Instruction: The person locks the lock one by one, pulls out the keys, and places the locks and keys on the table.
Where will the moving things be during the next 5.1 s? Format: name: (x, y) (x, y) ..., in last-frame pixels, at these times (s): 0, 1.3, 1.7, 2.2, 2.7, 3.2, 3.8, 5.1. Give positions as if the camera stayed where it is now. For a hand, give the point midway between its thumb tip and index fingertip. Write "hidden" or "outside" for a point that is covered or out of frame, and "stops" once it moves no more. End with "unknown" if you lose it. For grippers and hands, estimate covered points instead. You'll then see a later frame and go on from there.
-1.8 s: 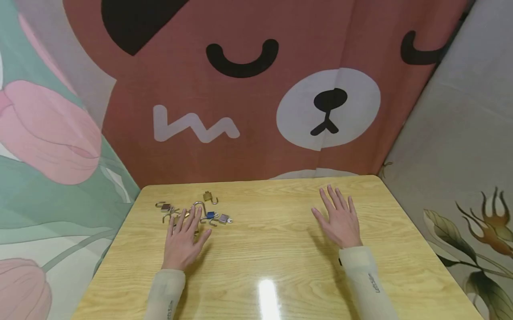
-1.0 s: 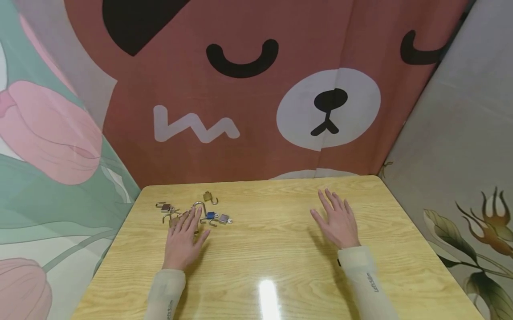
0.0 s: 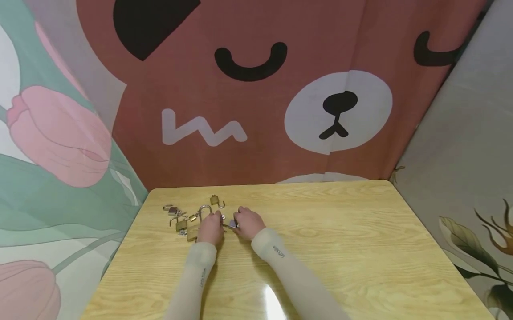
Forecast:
silver padlock: (233, 224) (269, 215) (270, 219) (271, 219) (272, 218) (273, 219) (274, 221) (277, 221)
left hand: (223, 224) (262, 222) (264, 219) (267, 220) (273, 218) (277, 221) (278, 223) (281, 220)
right hand: (237, 226) (273, 218) (274, 219) (275, 220) (276, 219) (280, 219) (284, 225) (285, 225)

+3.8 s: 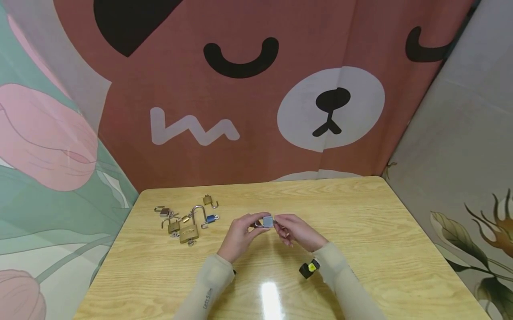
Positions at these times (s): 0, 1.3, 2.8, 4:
silver padlock: (268, 221) (271, 222) (262, 218) (256, 217)
small key of the silver padlock: (276, 222) hidden (271, 220) (283, 230)
left hand: (272, 222) (275, 220) (267, 215) (260, 214)
right hand: (278, 224) (279, 225) (270, 223) (287, 230)

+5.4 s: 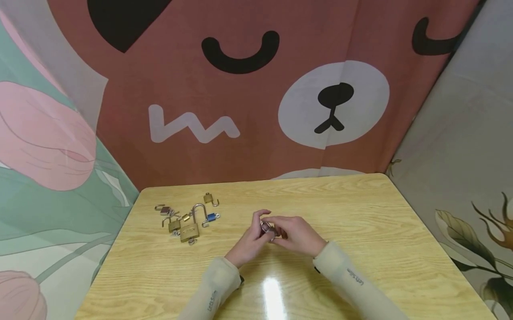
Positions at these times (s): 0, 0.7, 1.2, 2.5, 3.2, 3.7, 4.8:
silver padlock: (269, 228) (280, 232) (279, 234) hidden hidden hidden (279, 236)
blue padlock: (211, 217) (211, 217) (211, 217) (211, 217) (216, 224) (244, 231) (257, 219)
small key of the blue padlock: (217, 215) (217, 215) (217, 215) (218, 216) (223, 222) (244, 238) hidden
left hand: (274, 221) (278, 236) (278, 241) (211, 218) (218, 227) (242, 236) (251, 224)
right hand: (269, 232) (278, 235) (280, 237) (242, 213) (239, 217) (247, 229) (260, 225)

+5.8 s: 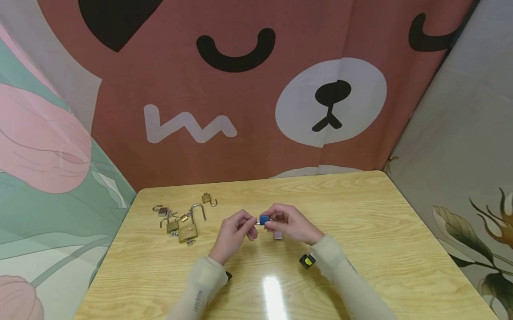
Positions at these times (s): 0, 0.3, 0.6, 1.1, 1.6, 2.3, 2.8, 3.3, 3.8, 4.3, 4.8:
blue padlock: (264, 220) (263, 221) (264, 221) (265, 221) (264, 220) (263, 218) (261, 217) (261, 217) (262, 218) (262, 217) (244, 210)
small key of the blue padlock: (272, 220) hidden hidden hidden (270, 220) (270, 219) (267, 217) (267, 217) (270, 219) (269, 218) (283, 207)
left hand: (259, 223) (256, 227) (257, 228) (262, 225) (263, 222) (262, 221) (260, 219) (259, 220) (261, 221) (261, 220) (246, 214)
right hand: (265, 222) (265, 223) (264, 224) (265, 225) (269, 221) (272, 222) (265, 222) (268, 219) (272, 222) (271, 220) (286, 214)

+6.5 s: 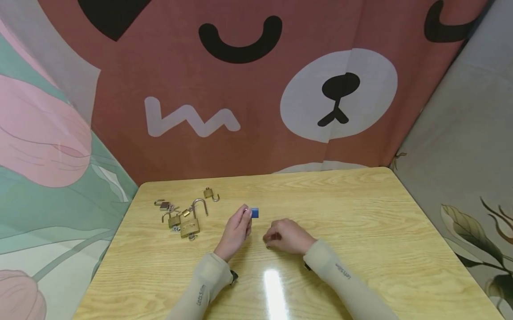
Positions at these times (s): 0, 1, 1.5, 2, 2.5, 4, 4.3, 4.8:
blue padlock: (253, 212) (263, 223) (267, 225) (266, 230) stops
large brass padlock: (189, 227) (189, 227) (189, 227) (189, 227) (189, 227) (191, 225) (193, 225) (203, 215)
left hand: (254, 215) (264, 221) (266, 227) (264, 229) (264, 230) (197, 226) (198, 227) (208, 215)
right hand: (267, 240) (262, 222) (265, 226) (265, 232) (265, 232) (213, 226) (214, 227) (228, 212)

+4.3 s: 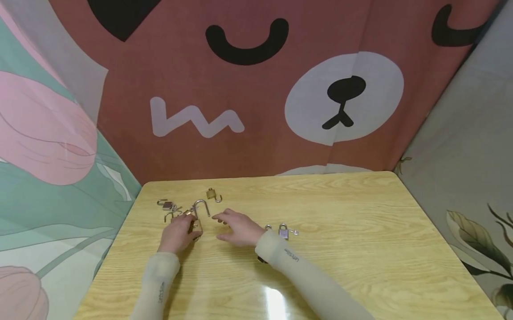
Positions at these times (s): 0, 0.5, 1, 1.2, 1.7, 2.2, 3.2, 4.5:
large brass padlock: (196, 226) (206, 216) (244, 223) (247, 225) (251, 226) (244, 220) (242, 224) (246, 226)
left hand: (200, 228) (211, 216) (247, 223) (251, 224) (256, 223) (250, 222) (248, 218) (255, 217)
right hand: (216, 228) (231, 213) (247, 196) (253, 194) (252, 197) (253, 196) (268, 213) (268, 218)

